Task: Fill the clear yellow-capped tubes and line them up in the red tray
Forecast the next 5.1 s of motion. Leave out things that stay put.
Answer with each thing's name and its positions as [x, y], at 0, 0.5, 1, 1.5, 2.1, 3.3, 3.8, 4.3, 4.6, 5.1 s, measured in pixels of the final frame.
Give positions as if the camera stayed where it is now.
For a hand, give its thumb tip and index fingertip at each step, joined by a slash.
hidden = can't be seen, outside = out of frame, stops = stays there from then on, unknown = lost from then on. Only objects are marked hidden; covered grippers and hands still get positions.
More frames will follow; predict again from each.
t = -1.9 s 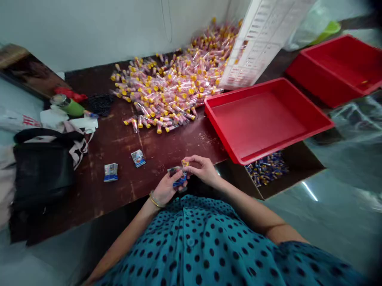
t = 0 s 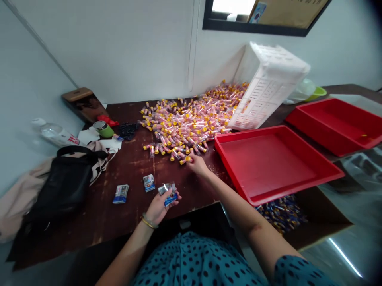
stack of blue label sleeves: [168, 194] [170, 189] [176, 194] [178, 195] [182, 201] [180, 195] [171, 184] [188, 186] [185, 191] [184, 187]
clear yellow-capped tube: [184, 161] [187, 176] [191, 181] [192, 186] [191, 199] [230, 153] [224, 148] [226, 149] stops
clear yellow-capped tube: [189, 159] [191, 175] [197, 179] [210, 171] [203, 190] [245, 147] [227, 141] [233, 143] [229, 145] [200, 182]
left hand: [175, 188]/[176, 189] [177, 187]/[175, 188] [186, 194]/[182, 196] [189, 201]/[185, 198] [193, 199]/[192, 203] [187, 189]/[189, 189] [176, 183]/[178, 180] [195, 185]/[195, 182] [193, 189]/[194, 189] [196, 187]/[190, 185]
right hand: [189, 161]/[186, 160] [188, 178]/[186, 178] [191, 186]/[191, 183] [199, 175]/[196, 171] [193, 196]/[191, 191] [235, 147]/[232, 145] [227, 138]/[227, 138] [229, 145]/[230, 145] [224, 146]/[226, 146] [195, 184]/[197, 186]

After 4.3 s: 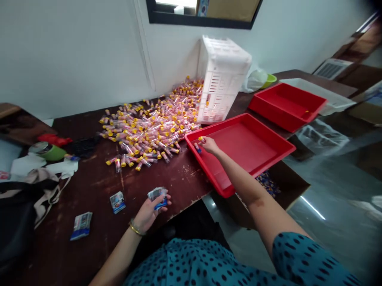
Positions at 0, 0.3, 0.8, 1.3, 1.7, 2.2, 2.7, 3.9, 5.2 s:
stack of blue label sleeves: [158, 198] [156, 205] [153, 202] [157, 210] [151, 211] [151, 214] [156, 223] [154, 215] [131, 222]
clear yellow-capped tube: [202, 141] [198, 144] [168, 192] [171, 195] [180, 186] [162, 203] [166, 212] [184, 179] [200, 151]
left hand: [166, 195]/[167, 192] [164, 200]/[166, 199] [166, 198]/[162, 196] [166, 210]/[165, 207] [166, 212]/[160, 211] [165, 218]/[161, 215] [162, 217]/[168, 218] [163, 206]/[167, 202] [137, 214]/[139, 212]
right hand: [199, 143]/[200, 143] [193, 146]/[196, 145] [163, 196]/[167, 196] [164, 202]/[168, 201] [178, 189]/[178, 185] [163, 195]/[167, 190] [166, 212]/[167, 204] [188, 168]/[187, 160] [140, 165]/[140, 161]

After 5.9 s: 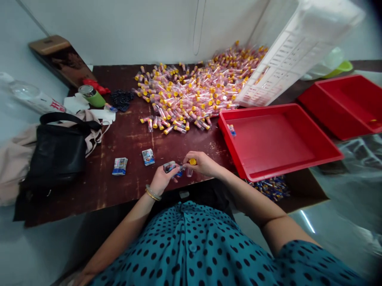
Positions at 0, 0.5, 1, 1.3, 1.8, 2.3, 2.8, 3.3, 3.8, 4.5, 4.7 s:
stack of blue label sleeves: [171, 168] [170, 169] [178, 172] [181, 173] [185, 170] [185, 170] [185, 169] [185, 170] [180, 170] [180, 172] [177, 174]
clear yellow-capped tube: [186, 165] [194, 155] [190, 164] [191, 171] [193, 170] [193, 167] [192, 166] [248, 125] [238, 128] stops
clear yellow-capped tube: [191, 166] [214, 148] [205, 156] [206, 167] [208, 166] [204, 175] [205, 173] [257, 122] [234, 138] [197, 164] [197, 161]
left hand: [182, 168]/[180, 168] [184, 174]/[178, 172] [189, 173]/[188, 172] [191, 171]/[191, 173] [195, 170]/[194, 168] [194, 165]/[195, 165] [194, 166]/[194, 165] [192, 163]/[193, 162] [189, 166]/[189, 168] [190, 172]/[187, 170] [188, 173]/[186, 175]
right hand: [182, 166]/[184, 167] [202, 149]/[200, 146] [193, 159]/[194, 156] [192, 171]/[192, 165] [197, 168]/[195, 159] [192, 183]/[198, 151] [192, 179]/[194, 153] [247, 120]/[246, 125] [239, 120]/[237, 122] [188, 166]/[189, 169] [194, 164]/[188, 157]

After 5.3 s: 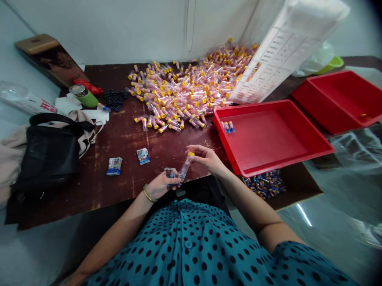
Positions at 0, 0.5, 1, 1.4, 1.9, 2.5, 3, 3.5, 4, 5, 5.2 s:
stack of blue label sleeves: [171, 174] [177, 176] [178, 174] [178, 173] [175, 172] [171, 173] [155, 174] [158, 167] [164, 172] [171, 170] [173, 170]
clear yellow-capped tube: [186, 165] [187, 175] [188, 176] [188, 176] [239, 124] stops
clear yellow-capped tube: hidden hidden hidden hidden hidden hidden [174, 138] [174, 164] [181, 164] [187, 162] [186, 165]
clear yellow-capped tube: hidden hidden hidden hidden hidden hidden hidden [180, 157] [191, 156] [202, 152] [201, 157]
left hand: [183, 180]/[178, 178] [187, 173]/[188, 175] [188, 173]/[189, 175] [188, 172]/[190, 173] [183, 166]/[185, 165] [179, 166]/[180, 170] [164, 169]/[164, 170] [171, 165]/[168, 165] [175, 171]/[173, 174] [184, 174]/[179, 173] [185, 173]/[184, 169]
right hand: [190, 159]/[187, 149] [188, 172]/[187, 166] [189, 175]/[188, 170] [189, 174]/[189, 169] [238, 119]/[240, 115] [188, 118]/[187, 117] [172, 141]/[176, 136] [175, 162]/[176, 163] [184, 158]/[182, 157] [189, 156]/[192, 154] [189, 158]/[191, 157]

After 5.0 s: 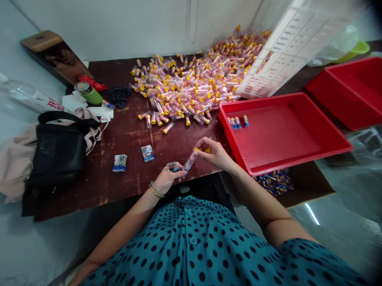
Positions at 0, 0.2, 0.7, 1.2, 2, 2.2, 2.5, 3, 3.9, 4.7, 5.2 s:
stack of blue label sleeves: [175, 168] [178, 168] [180, 169] [184, 167] [176, 171] [178, 169] [181, 164] [173, 169] [175, 175] [179, 169] [180, 169]
clear yellow-capped tube: [191, 160] [191, 163] [188, 170] [189, 167] [235, 129] [245, 120] stops
clear yellow-capped tube: [207, 150] [206, 155] [202, 166] [205, 165] hidden hidden hidden [191, 157] [188, 163] [190, 173] [197, 163]
left hand: [189, 172]/[184, 171] [189, 171]/[188, 167] [190, 168]/[189, 165] [192, 164]/[190, 162] [185, 166]/[184, 165] [186, 164]/[186, 165] [188, 159]/[188, 159] [184, 165]/[182, 166] [185, 173]/[182, 172] [190, 167]/[188, 166] [189, 161]/[189, 162]
right hand: [194, 154]/[196, 151] [193, 156]/[196, 155] [190, 169]/[189, 165] [191, 165]/[191, 161] unknown

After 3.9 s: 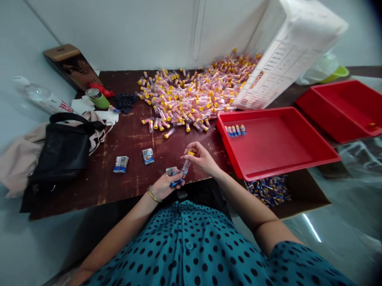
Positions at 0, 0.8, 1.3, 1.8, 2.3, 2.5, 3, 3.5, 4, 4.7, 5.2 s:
stack of blue label sleeves: [174, 176] [179, 170] [179, 170] [171, 168] [161, 174] [154, 174] [149, 175] [157, 166] [160, 170] [172, 171] [176, 171]
clear yellow-capped tube: [187, 164] [189, 174] [196, 165] [245, 126] [243, 128] stops
clear yellow-capped tube: [169, 133] [169, 133] [169, 133] [169, 133] [165, 135] [167, 129] [169, 144] [173, 165] [182, 152] [183, 163] [185, 172]
clear yellow-capped tube: hidden hidden hidden hidden hidden hidden [162, 127] [182, 157] [194, 146] [194, 153] [195, 166]
left hand: [184, 174]/[181, 174] [188, 169]/[187, 168] [188, 163]/[188, 165] [179, 164]/[179, 165] [167, 165]/[170, 171] [159, 168]/[162, 167] [156, 169]/[157, 169] [169, 165]/[166, 165] [173, 171]/[169, 173] [183, 171]/[181, 174] [186, 169]/[186, 172]
right hand: [185, 157]/[189, 151] [189, 175]/[191, 170] [202, 157]/[201, 157] [247, 117]/[245, 122] [166, 139]/[162, 137] [165, 130]/[165, 126] [163, 130]/[162, 127] [175, 163]/[178, 162] [185, 149]/[184, 146] [186, 156]/[187, 156] [186, 169]/[187, 165]

